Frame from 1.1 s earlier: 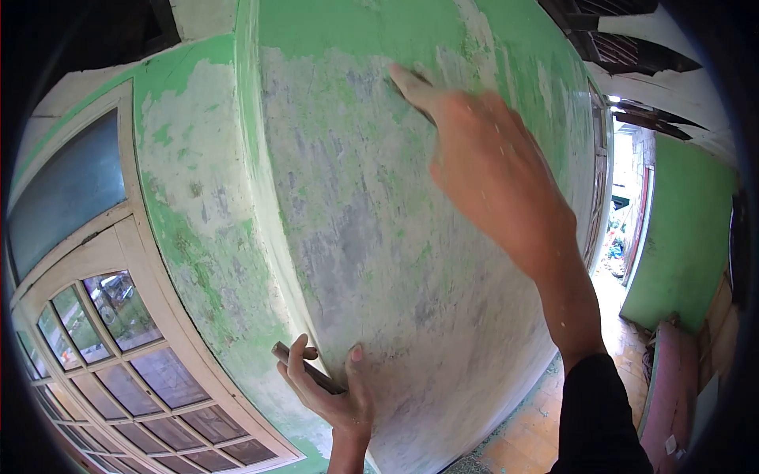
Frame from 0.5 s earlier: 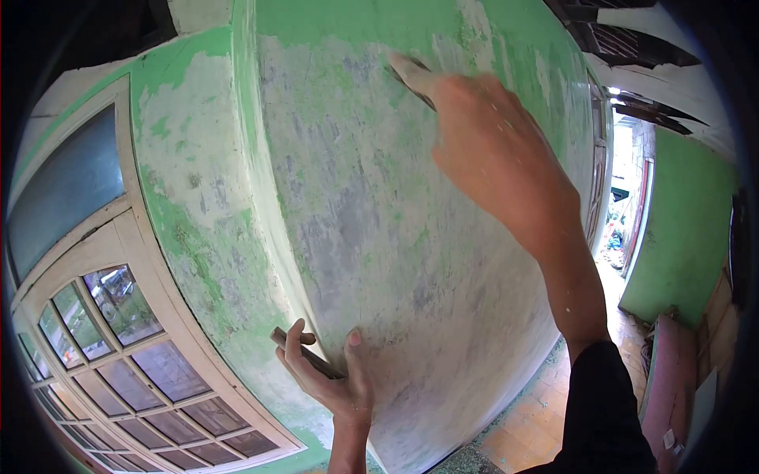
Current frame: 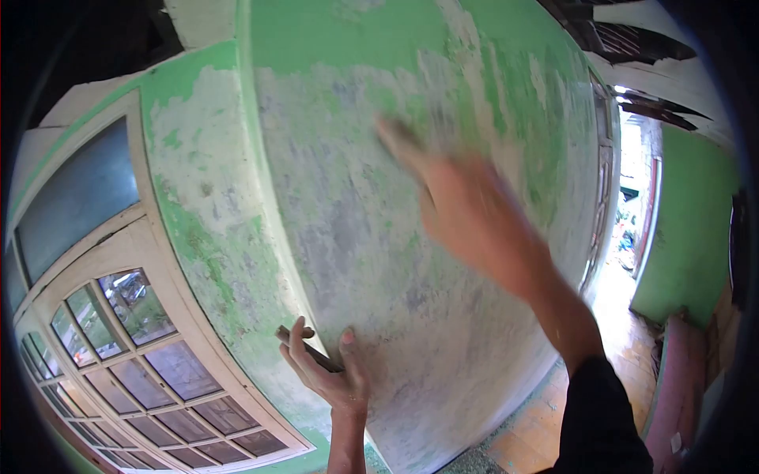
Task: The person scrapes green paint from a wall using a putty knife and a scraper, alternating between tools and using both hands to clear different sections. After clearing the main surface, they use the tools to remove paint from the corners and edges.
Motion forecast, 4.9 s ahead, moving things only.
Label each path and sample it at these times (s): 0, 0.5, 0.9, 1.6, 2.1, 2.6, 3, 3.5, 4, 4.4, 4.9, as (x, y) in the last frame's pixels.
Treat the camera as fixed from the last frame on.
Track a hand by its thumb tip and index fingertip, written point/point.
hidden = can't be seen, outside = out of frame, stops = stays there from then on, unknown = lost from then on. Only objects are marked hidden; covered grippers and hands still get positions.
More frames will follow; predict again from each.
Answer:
narrow metal putty knife: (403, 148) hidden hidden (542, 126) outside outside outside outside outside outside outside
right hand: (438, 198)/(400, 146) (501, 406)/(497, 395) (532, 357)/(532, 343) (548, 139)/(529, 99) outside outside outside outside outside outside outside

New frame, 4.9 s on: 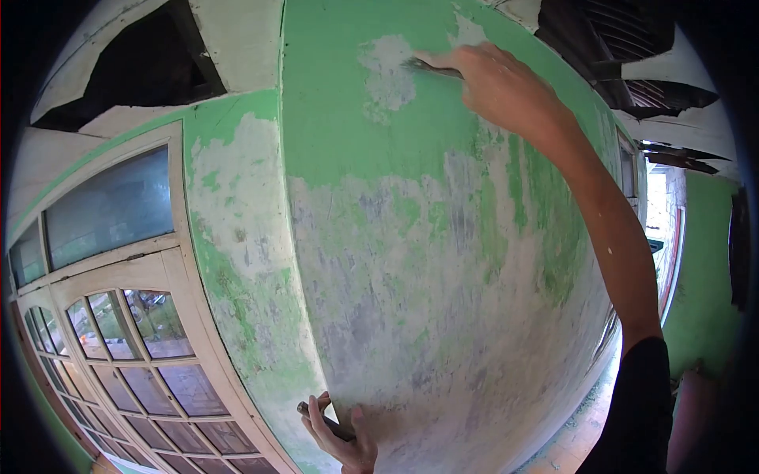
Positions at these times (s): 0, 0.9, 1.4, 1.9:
scraper with dark brown handle: (326, 423) (313, 410) (313, 408) (313, 294)
left hand: (354, 410)/(306, 396) (353, 407)/(292, 378) (349, 403)/(290, 377) (342, 290)/(305, 236)

